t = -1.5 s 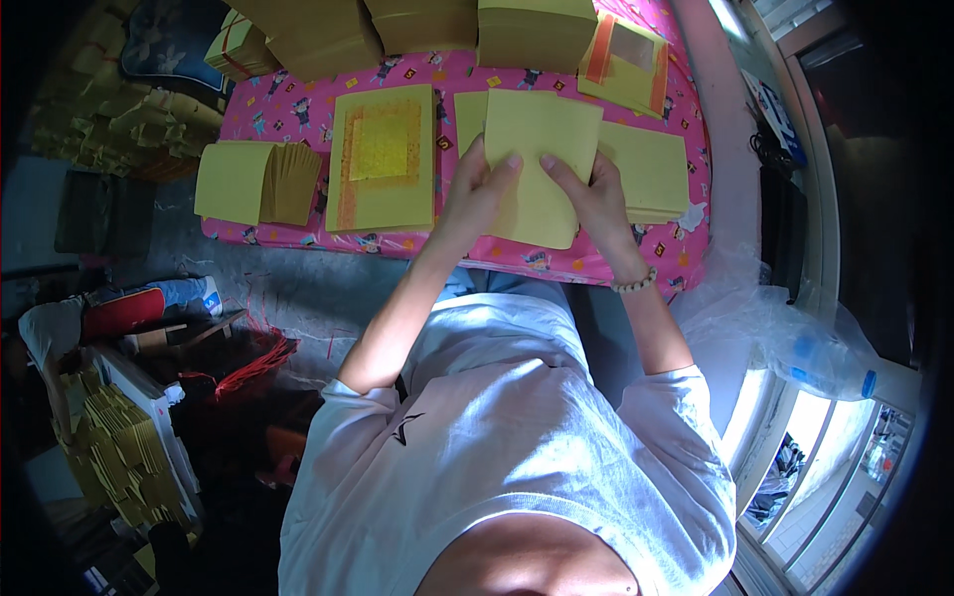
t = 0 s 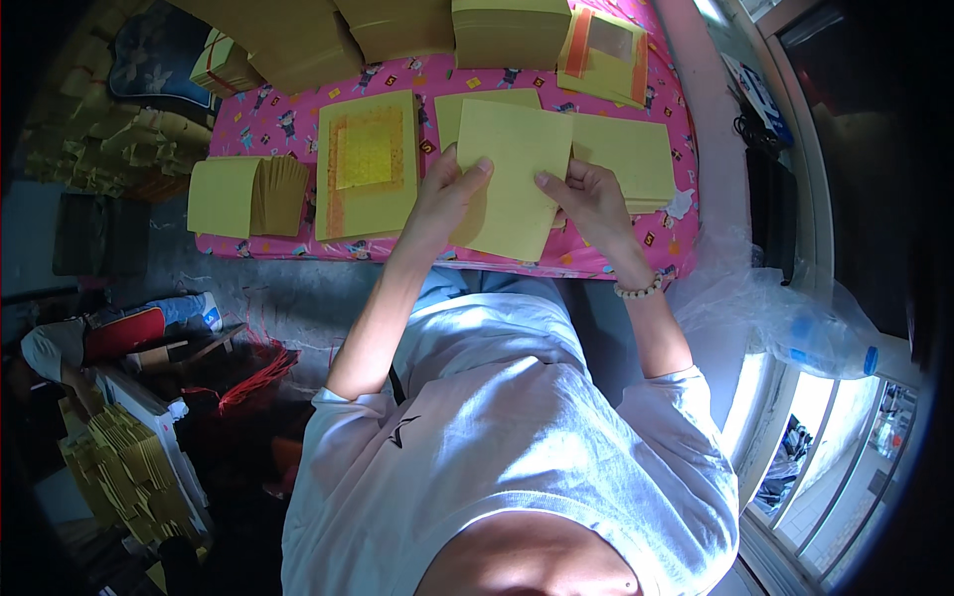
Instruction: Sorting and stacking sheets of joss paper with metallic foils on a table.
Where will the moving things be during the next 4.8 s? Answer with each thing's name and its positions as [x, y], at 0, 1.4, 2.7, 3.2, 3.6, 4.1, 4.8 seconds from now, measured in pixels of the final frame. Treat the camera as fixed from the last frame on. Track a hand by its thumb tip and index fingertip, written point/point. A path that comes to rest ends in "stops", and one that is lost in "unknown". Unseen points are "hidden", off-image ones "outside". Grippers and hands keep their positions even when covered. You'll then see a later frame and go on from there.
folded yellow joss paper: [511, 176] [556, 190] [614, 170] [615, 168] [619, 154] stops
silver-foil yellow joss paper: [450, 115] [450, 115] [450, 115] [450, 115] [450, 115] [450, 115] [481, 159]
left hand: [492, 162]/[494, 143] [542, 175]/[538, 155] [583, 156]/[571, 132] [579, 147]/[576, 129] [504, 197]/[498, 171] [470, 240]/[478, 210] [466, 236]/[469, 211]
right hand: [539, 177]/[532, 173] [601, 173]/[598, 161] [645, 186]/[664, 174] [650, 178]/[660, 165] [631, 207]/[634, 199] [560, 239]/[567, 231] [522, 235]/[516, 208]

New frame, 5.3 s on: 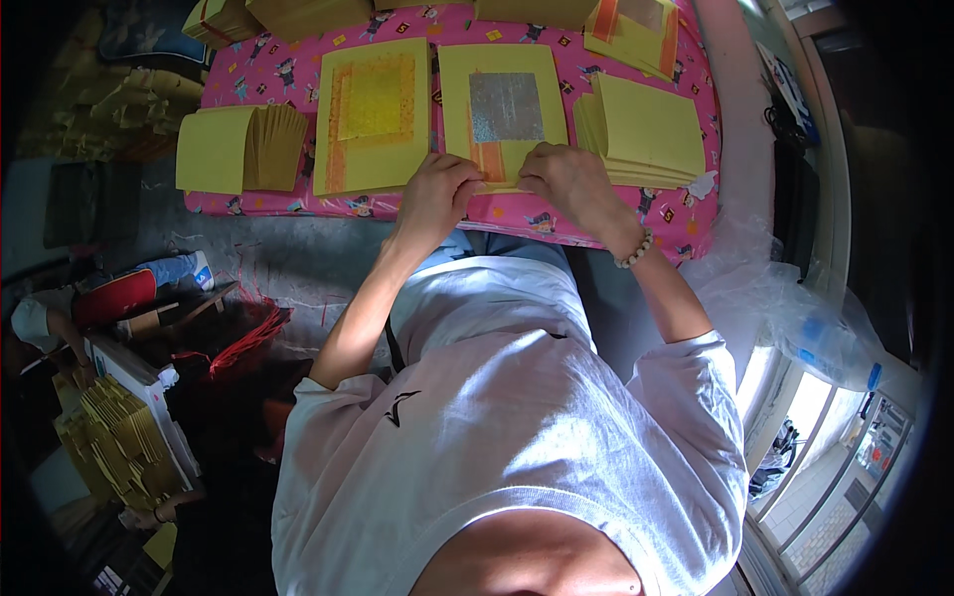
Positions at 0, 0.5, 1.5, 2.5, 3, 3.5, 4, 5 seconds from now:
silver-foil yellow joss paper: [504, 112] [503, 112] [487, 103] [517, 127] [524, 122] [527, 125] [528, 128] [546, 137]
left hand: [477, 184]/[477, 177] [477, 182]/[476, 177] [453, 136]/[451, 103] [503, 128]/[494, 83] [512, 108]/[511, 89] [510, 102]/[517, 97] [510, 102]/[515, 95] [518, 122]/[521, 96]
right hand: [527, 184]/[533, 179] [529, 182]/[533, 179] [512, 142]/[567, 86] [527, 122]/[535, 98] [541, 113]/[529, 108] [539, 115]/[534, 105] [555, 107]/[537, 106] [562, 143]/[569, 109]

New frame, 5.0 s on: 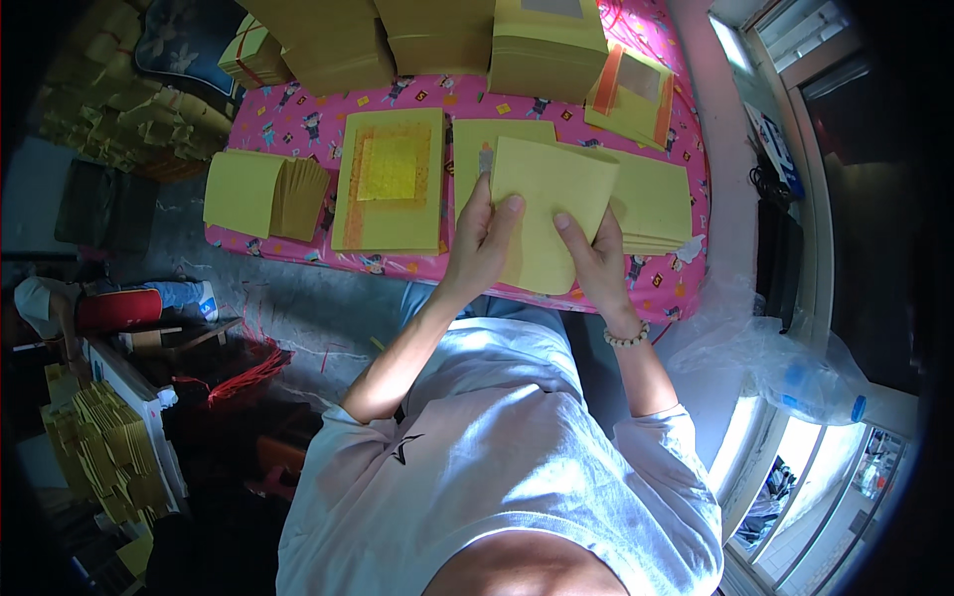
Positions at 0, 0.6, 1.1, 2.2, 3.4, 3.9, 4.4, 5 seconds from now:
silver-foil yellow joss paper: [544, 212] [543, 215] [526, 228] [512, 216] [601, 204] [635, 199] [629, 208] [631, 210]
left hand: [519, 198]/[523, 173] [517, 198]/[521, 179] [503, 196]/[512, 187] [490, 191]/[500, 173] [567, 200]/[559, 165] [602, 175]/[595, 146] [594, 189]/[588, 161] [595, 197]/[593, 161]
right hand: [558, 218]/[566, 185] [570, 200]/[564, 185] [578, 189]/[569, 197] [533, 260]/[527, 263] [657, 215]/[652, 212] [670, 217]/[675, 215] [666, 224]/[671, 221] [660, 225]/[668, 214]

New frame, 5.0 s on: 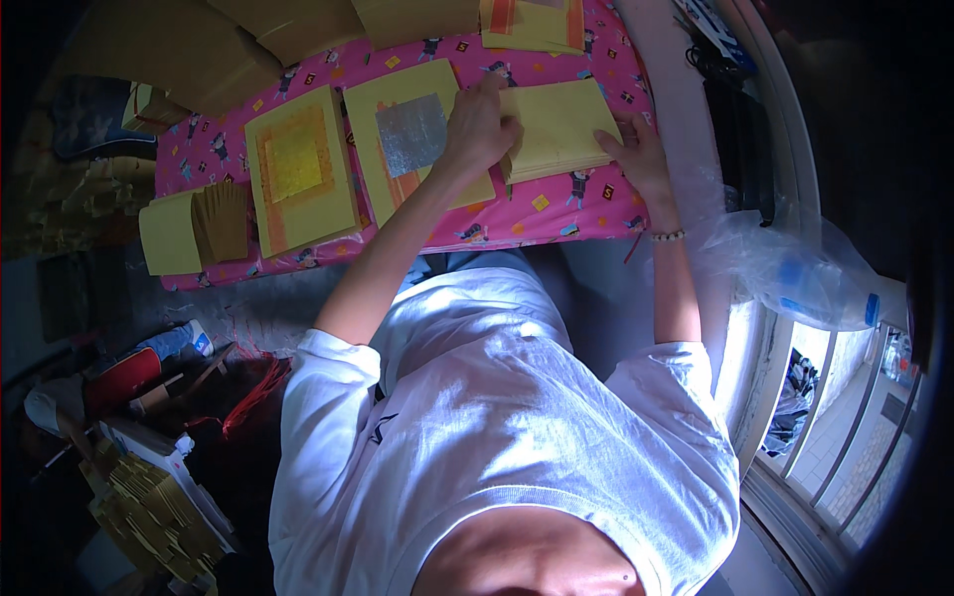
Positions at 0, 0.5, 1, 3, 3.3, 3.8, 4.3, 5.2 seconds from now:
silver-foil yellow joss paper: [559, 124] [566, 109] [562, 115] [553, 101] stops
silver-foil yellow joss paper: [413, 139] [413, 139] [413, 139] [415, 139] [416, 137] [409, 118] [409, 142] [433, 148]
left hand: [514, 121]/[501, 84] [513, 105]/[518, 90] [531, 133]/[537, 125] [409, 214]/[400, 211] [409, 212]/[401, 203] [382, 182]/[379, 156] [388, 192]/[392, 169] [404, 148]/[399, 119]
right hand: [597, 132]/[605, 118] [612, 109]/[610, 111] [613, 114]/[608, 114] [450, 201]/[452, 195] [453, 197]/[453, 191] [438, 186]/[449, 145] [409, 195]/[432, 111] [435, 128]/[444, 106]

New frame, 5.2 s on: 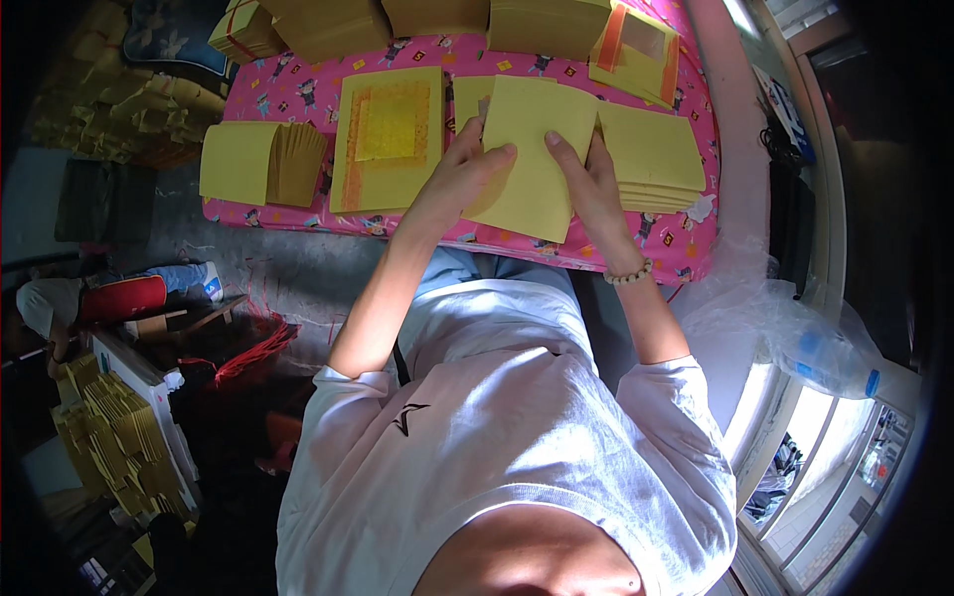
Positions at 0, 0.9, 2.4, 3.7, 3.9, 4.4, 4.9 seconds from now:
silver-foil yellow joss paper: [532, 156] [530, 152] [527, 151] [523, 174] [523, 169] [514, 162] [520, 168]
right hand: [549, 138]/[555, 121] [537, 151]/[550, 125] [544, 127]/[535, 121] [551, 170]/[542, 175] [547, 179]/[538, 187] [539, 201]/[534, 205] [556, 196]/[549, 198]

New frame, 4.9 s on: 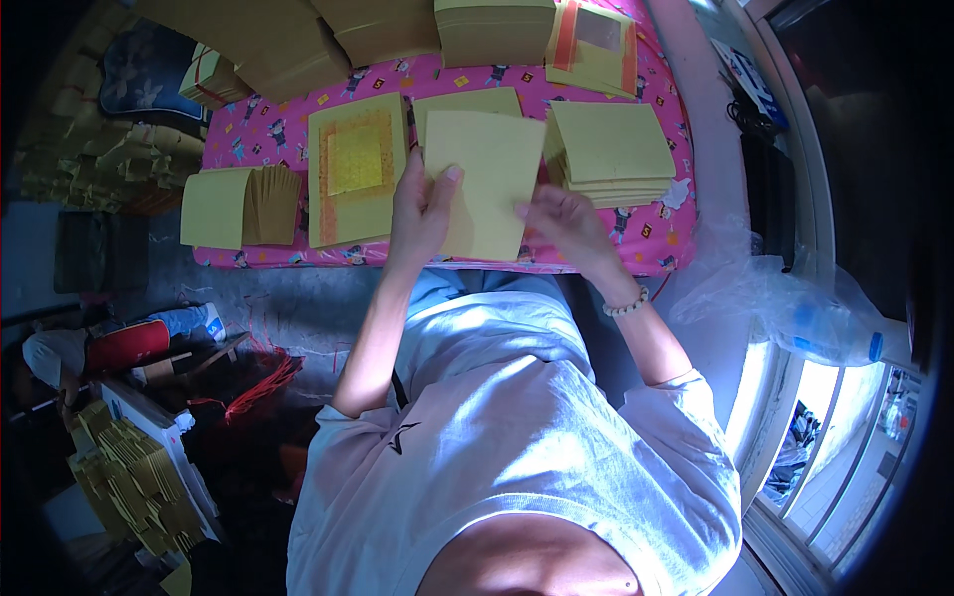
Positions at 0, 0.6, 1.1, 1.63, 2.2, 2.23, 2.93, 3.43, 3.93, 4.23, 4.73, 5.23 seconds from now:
silver-foil yellow joss paper: [481, 183] [541, 179] [609, 142] [606, 153] [610, 152] [609, 152] [611, 138] stops
silver-foil yellow joss paper: [465, 101] [465, 101] [465, 101] [465, 101] [465, 101] [465, 101] [465, 101] [465, 101] [464, 156] [464, 157] [462, 150] [445, 143]
left hand: [459, 170]/[454, 149] [511, 176]/[503, 141] [572, 120]/[558, 97] [569, 136]/[558, 114] [567, 132]/[557, 105] [567, 131]/[556, 104] [481, 195]/[477, 171] [452, 237]/[452, 216] [452, 228]/[449, 221] [452, 227]/[449, 222] [472, 229]/[465, 206] [435, 186]/[433, 157]
right hand: [522, 205]/[517, 207] [607, 167]/[601, 170] [658, 155]/[660, 155] [658, 166]/[660, 166] [654, 164]/[656, 160] [656, 161]/[656, 158] [632, 180]/[633, 169] [506, 228]/[499, 201] [502, 221]/[505, 212] [501, 219]/[504, 213] [501, 215]/[504, 208] [486, 188]/[522, 134]

